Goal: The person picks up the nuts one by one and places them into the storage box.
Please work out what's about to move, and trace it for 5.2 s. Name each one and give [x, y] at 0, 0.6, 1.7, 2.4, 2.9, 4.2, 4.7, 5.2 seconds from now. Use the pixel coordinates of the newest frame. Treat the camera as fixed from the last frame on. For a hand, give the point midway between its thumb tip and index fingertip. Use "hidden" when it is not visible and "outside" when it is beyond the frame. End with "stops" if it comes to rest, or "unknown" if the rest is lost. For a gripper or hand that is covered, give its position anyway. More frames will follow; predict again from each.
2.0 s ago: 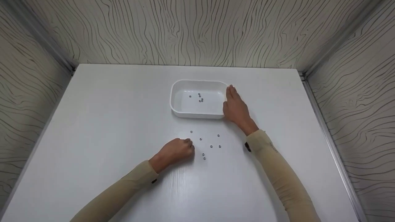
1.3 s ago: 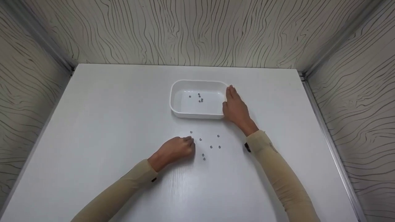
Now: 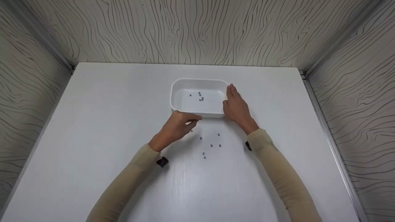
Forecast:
small silver hex nut: hidden hidden [195, 92] [196, 99] [196, 103] stops
left hand: [204, 126] [202, 110] [200, 97] [197, 98] [199, 99] [201, 129] [197, 136] [194, 137]

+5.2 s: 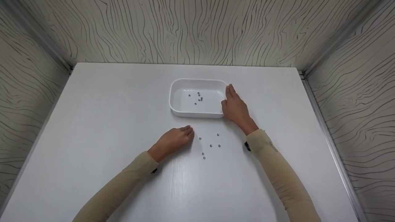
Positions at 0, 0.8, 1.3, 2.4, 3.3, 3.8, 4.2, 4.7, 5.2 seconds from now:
left hand: [193, 138] [191, 143] [191, 144] [194, 137] [201, 122] [202, 110] [202, 103] [198, 97] [196, 95]

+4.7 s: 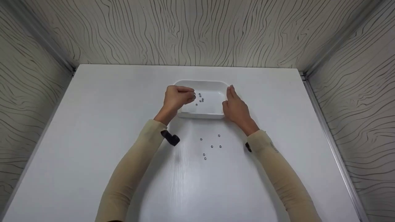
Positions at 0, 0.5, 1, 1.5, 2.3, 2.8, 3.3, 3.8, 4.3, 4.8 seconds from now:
left hand: [199, 98] [197, 96] [194, 97] [200, 97] [210, 120] [210, 135] [207, 143] [203, 146] [201, 149] [203, 154]

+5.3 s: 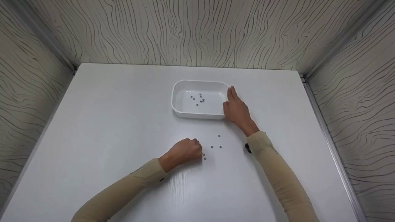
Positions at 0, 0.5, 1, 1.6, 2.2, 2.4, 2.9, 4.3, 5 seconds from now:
left hand: [202, 153] [201, 146] [202, 139] [208, 122] [210, 102] [210, 98] [213, 99] [186, 88] [180, 94]
right hand: [232, 100] [232, 100] [232, 100] [233, 100] [232, 100] [232, 100] [232, 100] [240, 100] [233, 121]

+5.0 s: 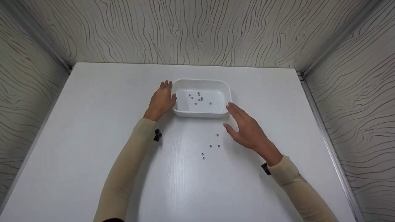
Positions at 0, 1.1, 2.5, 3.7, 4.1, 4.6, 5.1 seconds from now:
small silver hex nut: [219, 146] hidden hidden hidden hidden hidden [210, 102]
right hand: [231, 120] [227, 155] [226, 155] [221, 147] [218, 139] [216, 123] [216, 108]

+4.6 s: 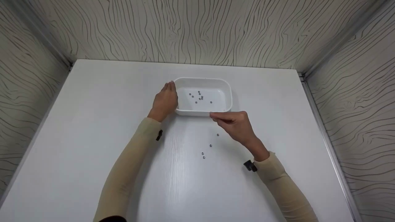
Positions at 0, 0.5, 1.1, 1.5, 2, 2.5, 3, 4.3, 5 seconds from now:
small silver hex nut: hidden [211, 101] [210, 94] [213, 91] [211, 93] [212, 96] stops
right hand: [217, 123] [217, 108] [216, 97] [220, 93] [218, 95] [219, 95] [223, 96] [224, 126] [223, 143]

